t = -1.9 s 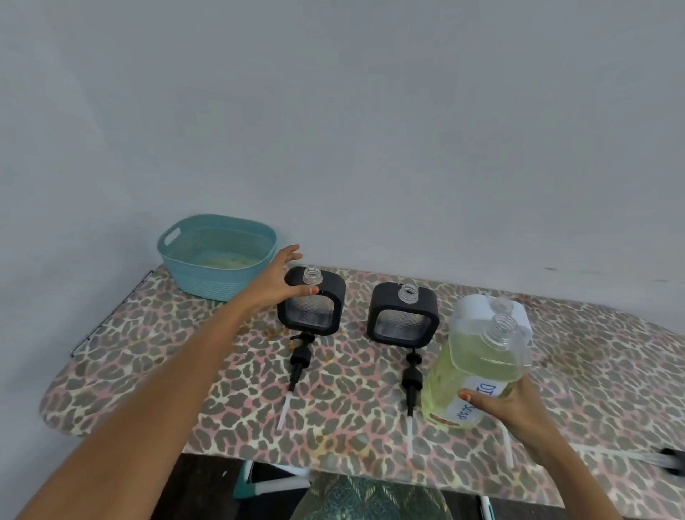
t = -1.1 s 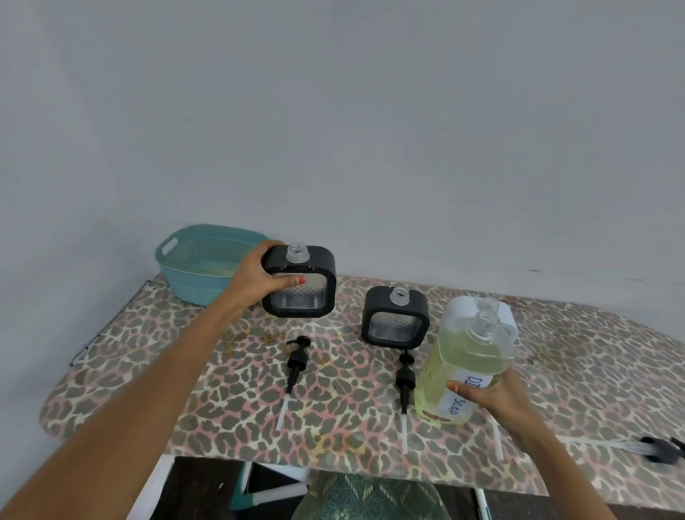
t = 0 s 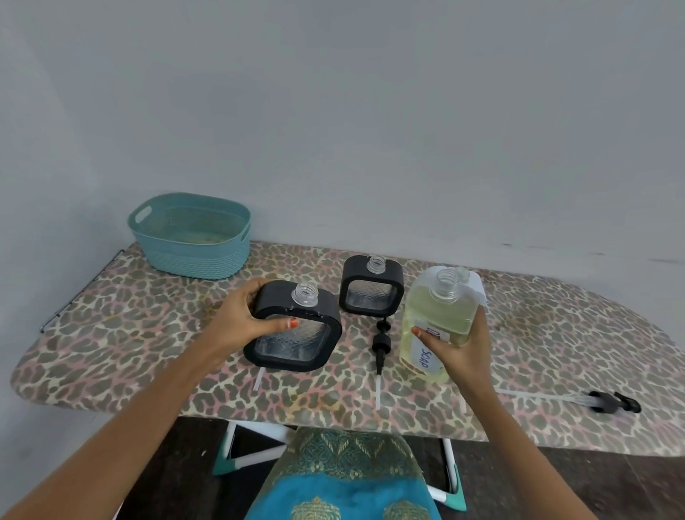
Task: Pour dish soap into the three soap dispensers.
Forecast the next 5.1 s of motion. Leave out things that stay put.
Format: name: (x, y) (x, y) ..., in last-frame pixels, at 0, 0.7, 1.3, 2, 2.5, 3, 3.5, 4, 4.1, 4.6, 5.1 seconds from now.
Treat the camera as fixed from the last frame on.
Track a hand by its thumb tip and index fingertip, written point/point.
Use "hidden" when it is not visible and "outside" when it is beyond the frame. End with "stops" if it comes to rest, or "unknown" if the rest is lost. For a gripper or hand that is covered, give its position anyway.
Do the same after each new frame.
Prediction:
clear dish soap bottle: (439, 325) (405, 293) (392, 287) (391, 282) (402, 279) (406, 278) (407, 276) (409, 273) stops
black square soap dispenser: (293, 327) (308, 346) (307, 338) (305, 338) (310, 336) (314, 335) (319, 338) stops
left hand: (300, 323)/(287, 287) (316, 334)/(318, 293) (313, 325)/(316, 294) (319, 324)/(322, 292) (319, 319)/(325, 291) (324, 318)/(328, 289) (324, 325)/(323, 293) stops
right hand: (409, 332)/(449, 295) (388, 313)/(415, 263) (379, 307)/(392, 257) (385, 291)/(389, 251) (395, 300)/(394, 249) (399, 296)/(396, 248) (401, 297)/(396, 247) (404, 295)/(397, 244) stops

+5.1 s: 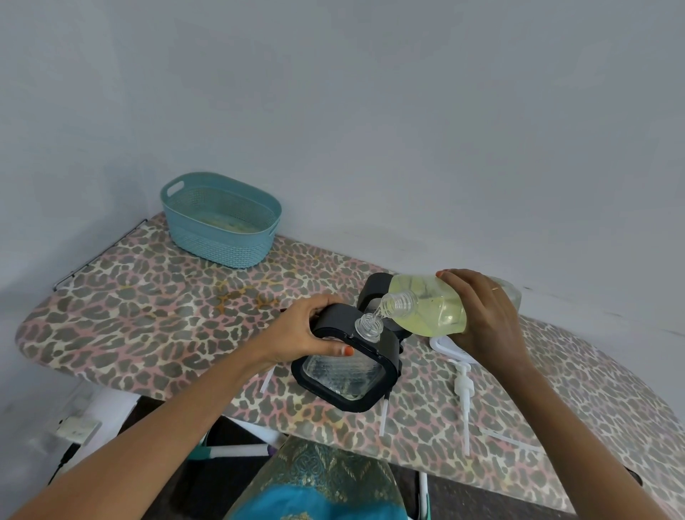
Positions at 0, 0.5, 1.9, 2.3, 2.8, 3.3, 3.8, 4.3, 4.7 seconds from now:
left hand: (358, 349)/(357, 312) (359, 352)/(355, 317) (353, 359)/(351, 319) (354, 360)/(351, 320) stops
right hand: (430, 324)/(439, 273) (435, 321)/(444, 272) (440, 319)/(444, 274) (442, 318)/(445, 274) (444, 312)/(448, 273) (445, 317)/(448, 273) stops

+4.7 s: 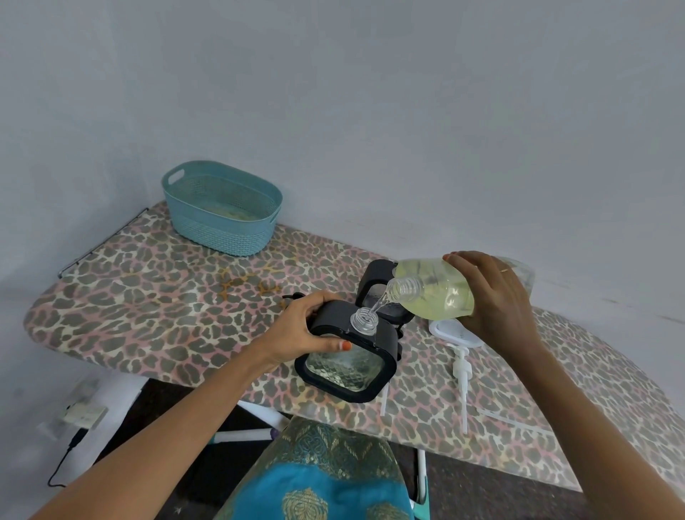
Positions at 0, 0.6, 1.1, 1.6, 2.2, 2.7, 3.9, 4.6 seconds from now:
clear dish soap bottle: (452, 287) (453, 286) (454, 286) (456, 286) (454, 288) (444, 299) (456, 351) (465, 361)
black square soap dispenser: (346, 352) (348, 353) (349, 354) (350, 354) (351, 352) (353, 354) (355, 328) (325, 253)
left hand: (354, 343)/(349, 307) (357, 344)/(351, 309) (357, 344)/(353, 309) (359, 344)/(353, 310) (361, 344)/(355, 306) (362, 342)/(358, 306) (353, 324)/(351, 290) (322, 247)/(319, 220)
right hand: (447, 301)/(447, 255) (448, 299)/(449, 254) (449, 297)/(450, 253) (448, 299)/(451, 253) (446, 301)/(449, 255) (430, 315)/(437, 267) (430, 349)/(474, 327) (439, 353)/(489, 338)

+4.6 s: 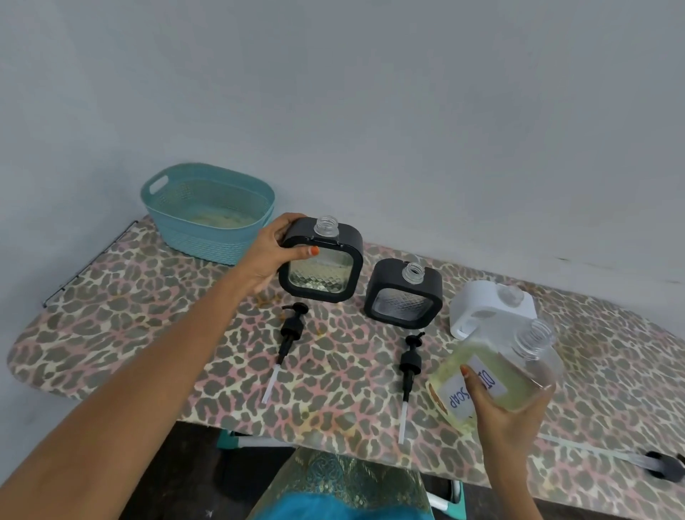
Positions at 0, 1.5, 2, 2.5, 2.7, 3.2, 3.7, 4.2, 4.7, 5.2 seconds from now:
clear dish soap bottle: (495, 377) (494, 377) (494, 376) (490, 377) (491, 377) (491, 375) (491, 371) (493, 346) (466, 337) (460, 342)
black square soap dispenser: (404, 294) (404, 294) (404, 294) (404, 295) (409, 294) (401, 279) (358, 333) (344, 360) (350, 390) (347, 403)
left hand: (318, 252)/(312, 222) (310, 252)/(303, 205) (398, 282)/(398, 242) (402, 303)/(389, 263) (407, 303)/(393, 264) (399, 284)/(380, 245) (357, 332)/(342, 285) (353, 357)/(342, 306) (361, 388)/(360, 333) (361, 396)/(366, 343)
right hand: (462, 369)/(523, 349) (465, 373)/(516, 351) (461, 372)/(514, 353) (457, 371)/(513, 353) (458, 370)/(511, 353) (459, 371)/(512, 353) (461, 367)/(516, 347) (455, 366)/(514, 314) (449, 359)/(474, 297) (445, 362)/(458, 304)

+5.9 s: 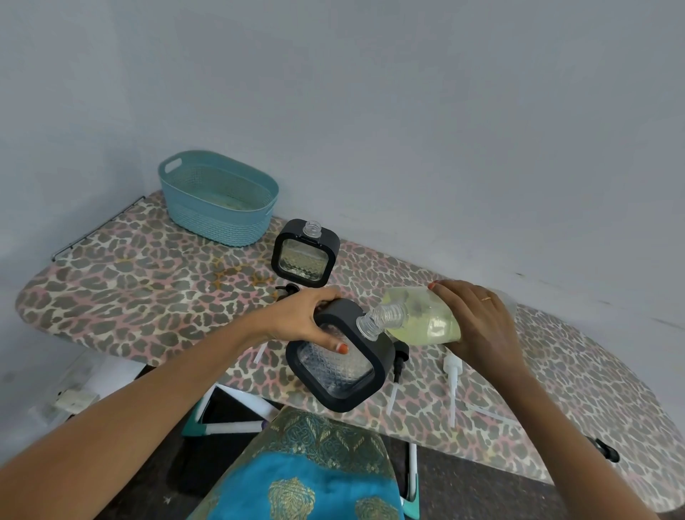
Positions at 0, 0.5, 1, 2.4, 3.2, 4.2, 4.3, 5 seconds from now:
clear dish soap bottle: (437, 315) (440, 313) (441, 312) (452, 307) (456, 303) stops
right hand: (426, 330)/(433, 283) (430, 329)/(433, 281) (431, 330)/(433, 281) (440, 322)/(445, 276) (442, 320)/(448, 273) (445, 319)/(450, 272) stops

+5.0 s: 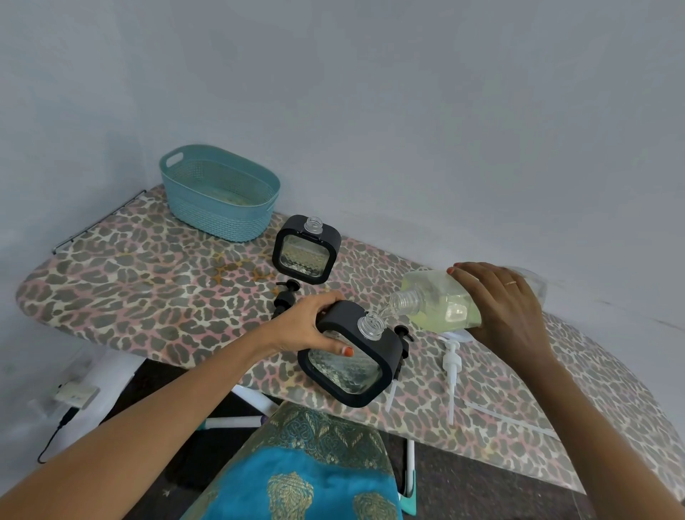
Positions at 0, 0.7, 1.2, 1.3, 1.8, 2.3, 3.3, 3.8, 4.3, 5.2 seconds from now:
clear dish soap bottle: (460, 299) (461, 298) (461, 298) (462, 297) (462, 296) (462, 297) (465, 296) (463, 298) (453, 309) (458, 323)
black square soap dispenser: (350, 354) (350, 354) (350, 353) (350, 353) (350, 354) (350, 354) (352, 356) (352, 355) (353, 358) (354, 333)
left hand: (359, 349)/(355, 314) (355, 352)/(355, 316) (358, 349)/(355, 314) (359, 348)/(355, 314) (352, 350)/(354, 314) (351, 353)/(352, 316) (358, 354)/(355, 315) (354, 353)/(354, 315) (357, 354)/(356, 316) (353, 330)/(355, 296)
right hand: (448, 317)/(452, 269) (458, 315)/(454, 268) (455, 315)/(452, 267) (456, 315)/(453, 267) (461, 310)/(454, 266) (461, 311)/(454, 266) (467, 312)/(456, 266) (461, 313)/(453, 267) (445, 333)/(443, 279) (427, 329)/(482, 298)

